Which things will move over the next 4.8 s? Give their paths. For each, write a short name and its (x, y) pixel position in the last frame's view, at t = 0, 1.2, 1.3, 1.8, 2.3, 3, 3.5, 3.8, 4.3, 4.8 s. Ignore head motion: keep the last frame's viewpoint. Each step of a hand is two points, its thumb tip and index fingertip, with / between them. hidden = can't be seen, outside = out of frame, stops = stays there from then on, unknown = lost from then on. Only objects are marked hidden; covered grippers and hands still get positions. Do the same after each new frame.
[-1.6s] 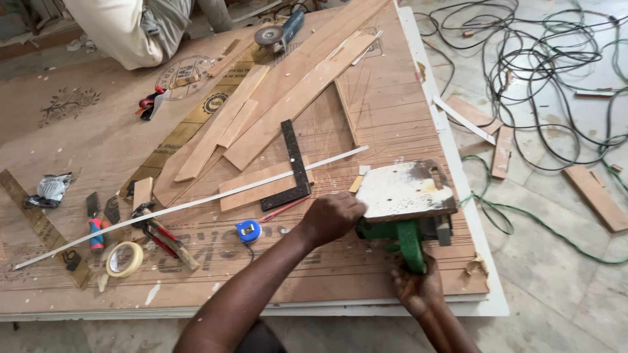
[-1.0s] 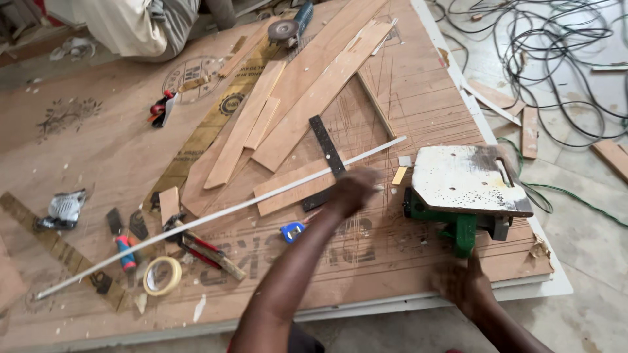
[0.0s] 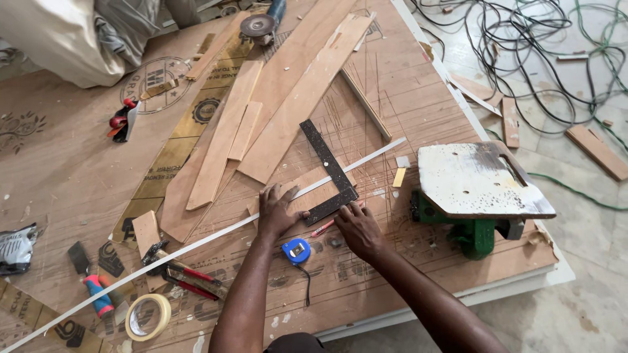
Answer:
black try square: (331, 169) (336, 175) (337, 174) (322, 184) (322, 184) (324, 182) (326, 179) stops
long white edge strip: (208, 238) (220, 240) (222, 238) (206, 245) (202, 251) (203, 247) (213, 248) (216, 247) (223, 245) (223, 250)
red pencil: (329, 224) (329, 224) (329, 224) (329, 224) (329, 224) (371, 225) (373, 178) (378, 168) stops
short rectangular plywood piece: (302, 193) (309, 202) (310, 201) (296, 216) stops
left hand: (310, 215)/(297, 186) (335, 197)/(332, 185) (339, 201)/(331, 184) (320, 211)/(316, 195) (326, 209)/(322, 197) (345, 231)/(338, 197) (348, 229)/(341, 196) (348, 228)/(341, 192) (347, 229)/(340, 197) (348, 232)/(345, 200)
right hand: (343, 227)/(341, 220) (353, 221)/(361, 196) (355, 220)/(362, 195) (342, 225)/(347, 205) (346, 224)/(355, 213) (379, 232)/(383, 231) (365, 188)/(365, 188) (358, 180)/(364, 187) (358, 182)/(361, 187) (362, 183)/(363, 185)

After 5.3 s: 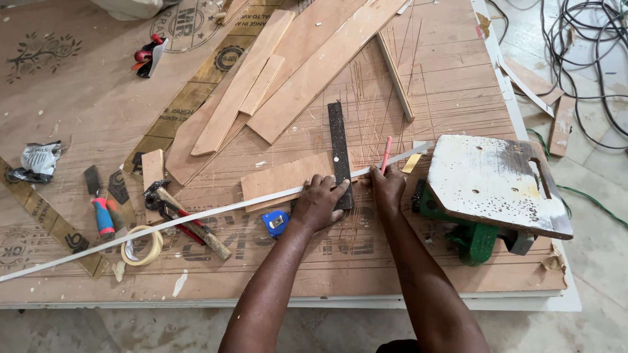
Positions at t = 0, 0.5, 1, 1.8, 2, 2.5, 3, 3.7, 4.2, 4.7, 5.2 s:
red pencil: (386, 157) (393, 157) (390, 159) (379, 157) (379, 157) (376, 154) (376, 155) (387, 173) (379, 175) stops
left hand: (341, 217)/(346, 182) (348, 215)/(354, 178) (348, 208)/(346, 178) (338, 188)/(341, 176) (340, 198)/(343, 171) (344, 202)/(345, 169) (341, 186)/(342, 173) (339, 188)/(345, 170) (343, 199)/(346, 170) stops
right hand: (373, 167)/(374, 170) (376, 165)/(377, 169) (375, 167)/(377, 171) (366, 168)/(369, 171) (366, 169)/(367, 171) (364, 170)/(364, 175) (364, 170)/(363, 175) (379, 170)/(370, 179) (374, 169)/(363, 174) stops

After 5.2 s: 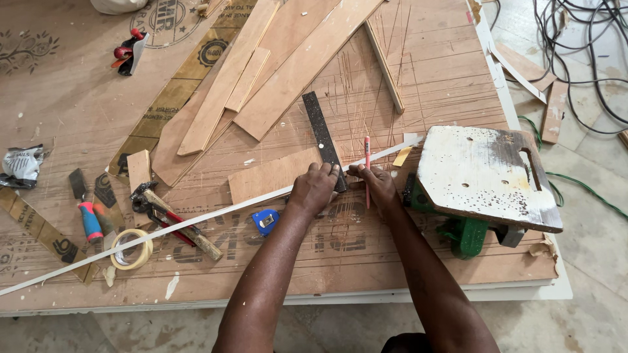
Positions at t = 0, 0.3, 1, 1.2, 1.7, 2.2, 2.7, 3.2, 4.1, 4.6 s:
red pencil: (368, 169) (368, 170) (367, 170) (363, 160) (374, 155) (376, 154) (376, 155) (349, 161) stops
left hand: (335, 196)/(334, 165) (335, 198)/(335, 167) (314, 182)/(335, 175) (326, 195)/(334, 173) (330, 202)/(334, 168) (333, 200)/(334, 168) (330, 202)/(334, 171) (325, 200)/(331, 171) (321, 204)/(316, 178) (317, 203)/(317, 180)
right hand: (360, 166)/(352, 169) (361, 167)/(352, 170) (358, 168)/(351, 171) (357, 171)/(351, 170) (357, 169)/(358, 164) (358, 167)/(360, 162) (354, 169)/(358, 165) (332, 186)/(349, 168) (332, 178)/(347, 166) (336, 177)/(345, 167)

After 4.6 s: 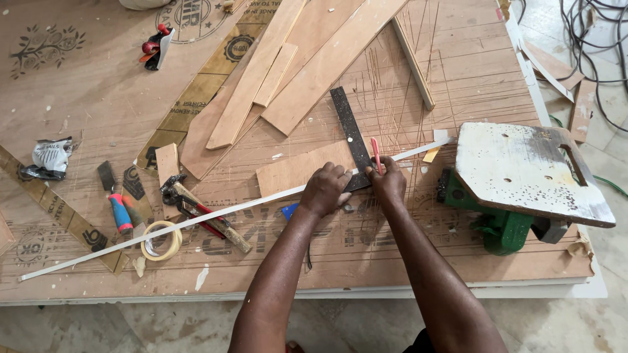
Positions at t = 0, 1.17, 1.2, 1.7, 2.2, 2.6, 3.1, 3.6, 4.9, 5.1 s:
long white edge strip: (235, 208) (235, 210) (235, 210) (238, 210) (247, 208) (248, 207) (249, 208) (246, 207) stops
red pencil: (377, 157) (385, 158) (386, 158) (402, 157) (398, 155) (399, 155) (398, 154) (398, 154) (402, 158) (403, 158)
left hand: (348, 197)/(349, 174) (358, 192)/(361, 165) (359, 192)/(362, 165) stops
right hand: (366, 171)/(375, 161) (368, 169)/(385, 169) (368, 169)/(384, 169) (384, 164)/(384, 167) (380, 166)/(382, 166) (380, 167)/(382, 167) (381, 167)/(381, 167) (381, 166)/(381, 166) (394, 151)/(387, 156) (395, 151)/(387, 156)

